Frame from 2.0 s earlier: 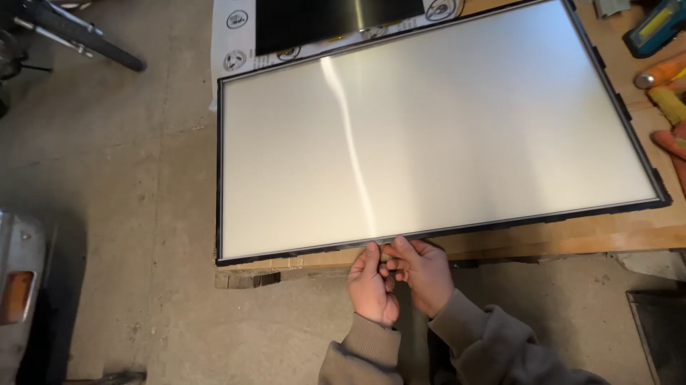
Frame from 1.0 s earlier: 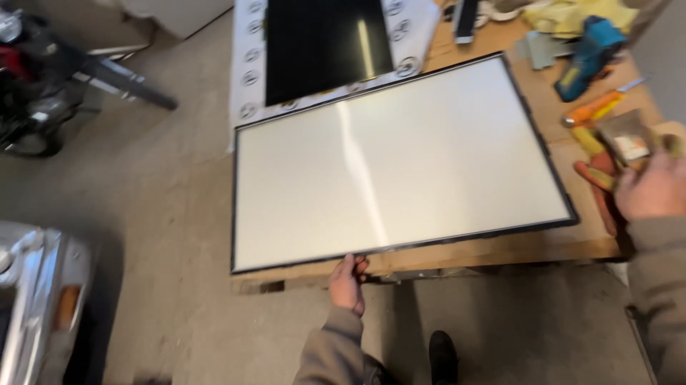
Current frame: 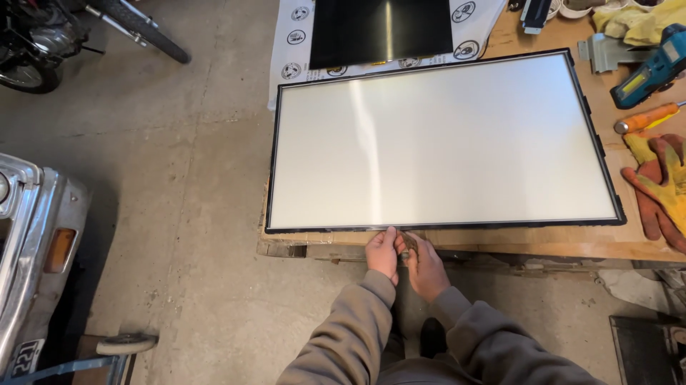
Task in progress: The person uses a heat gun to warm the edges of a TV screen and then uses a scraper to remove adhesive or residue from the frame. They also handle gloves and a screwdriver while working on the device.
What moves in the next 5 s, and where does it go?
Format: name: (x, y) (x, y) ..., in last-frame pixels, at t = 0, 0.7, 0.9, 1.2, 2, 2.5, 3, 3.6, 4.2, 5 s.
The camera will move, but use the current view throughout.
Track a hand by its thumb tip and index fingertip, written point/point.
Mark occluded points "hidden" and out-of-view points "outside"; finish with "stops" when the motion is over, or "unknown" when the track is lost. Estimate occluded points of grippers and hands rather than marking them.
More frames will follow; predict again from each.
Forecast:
scraper with orange handle: (409, 255) (414, 264) (417, 261) (417, 262) (412, 262) (413, 264) (407, 266) (400, 270) (390, 275) (390, 278)
white TV backlight panel with black frame: (437, 148) (440, 145) (442, 147) (441, 148) (443, 152) (447, 150) (449, 146) (437, 150) (421, 160) (409, 163)
left hand: (391, 228)/(398, 234) (393, 226)/(399, 236) (391, 227)/(396, 235) (391, 227)/(395, 236) (385, 225)/(392, 237) (380, 225)/(390, 232) (382, 224)/(390, 233) (390, 229)/(397, 234) (306, 251)/(278, 235) (295, 243)/(267, 216)
right hand: (411, 250)/(409, 233) (412, 247)/(406, 240) (413, 245)/(406, 242) (413, 245)/(406, 241) (408, 244)/(403, 236) (409, 243)/(402, 237) (406, 243)/(404, 237) (414, 233)/(406, 237) (411, 236)/(408, 235) (415, 243)/(412, 243)

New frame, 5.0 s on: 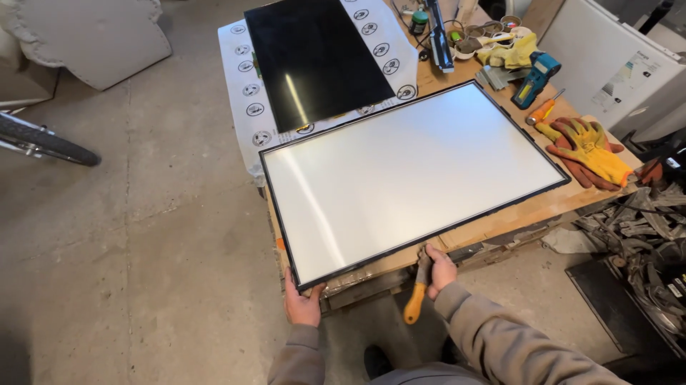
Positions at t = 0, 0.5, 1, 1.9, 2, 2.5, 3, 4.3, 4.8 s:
scraper with orange handle: (419, 286) (428, 291) (432, 288) hidden hidden hidden (463, 313) (455, 327) (457, 327)
white TV backlight panel with black frame: (405, 178) (410, 176) (413, 175) (414, 195) (416, 206) (406, 217) (411, 211) (438, 199) (442, 201)
left hand: (324, 283)/(287, 267) (309, 289)/(294, 270) (285, 267)/(291, 265) (274, 241)/(271, 234) (275, 235)/(273, 227) (276, 229)/(273, 219) (278, 225)/(286, 219) (307, 227)/(295, 227) (303, 228)/(294, 225)
right hand: (430, 245)/(425, 247) (420, 241)/(417, 247) (419, 240)/(417, 249) (438, 270)/(435, 279) (441, 277)/(437, 286) (464, 287)/(459, 288) (459, 282)/(457, 292) (453, 273)/(452, 286) (452, 275)/(451, 287)

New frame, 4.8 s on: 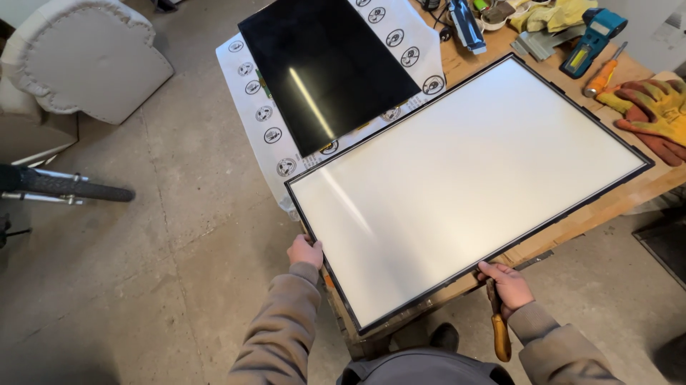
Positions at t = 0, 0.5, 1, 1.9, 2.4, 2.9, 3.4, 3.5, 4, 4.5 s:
scraper with orange handle: (497, 320) (491, 313) (459, 354) (376, 371) (374, 364) (372, 368) (371, 368) (370, 370) (369, 363) (408, 342)
white TV backlight panel with black frame: (459, 187) (462, 179) (444, 188) (409, 192) (403, 189) (409, 187) (404, 185) (403, 187) (405, 186) (410, 184)
left hand: (318, 241)/(309, 239) (326, 252)/(314, 249) (324, 252)/(317, 247) (324, 254)/(317, 247) (317, 258)/(311, 251) (349, 291)/(348, 289) (349, 290)/(346, 291) (348, 291)/(346, 294) (342, 293)/(338, 290) (342, 293)/(338, 291)
right hand: (483, 264)/(483, 277) (477, 258)/(476, 268) (435, 296)/(433, 302) (369, 313)/(367, 316) (369, 308)/(367, 314) (368, 308)/(366, 313) (363, 308)/(361, 314) (362, 309)/(360, 316) (364, 309)/(363, 315) (413, 290)/(409, 287)

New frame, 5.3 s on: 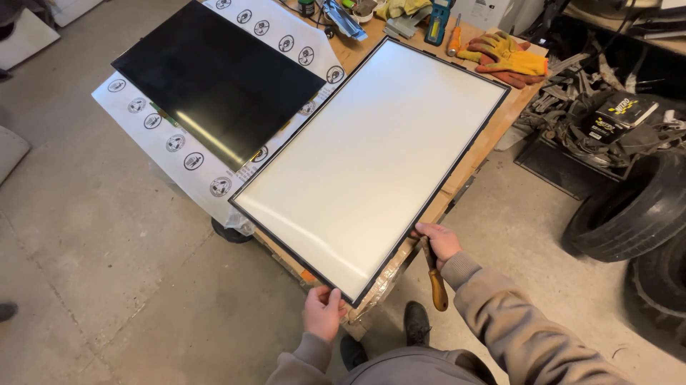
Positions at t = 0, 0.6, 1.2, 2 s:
scraper with orange handle: (433, 273) (435, 270) (446, 249) (441, 226)
white TV backlight panel with black frame: (373, 156) (378, 151) (381, 152) (387, 152)
right hand: (420, 225)/(416, 226) (420, 224)/(416, 229) (432, 206)/(428, 210) (428, 206)/(429, 216)

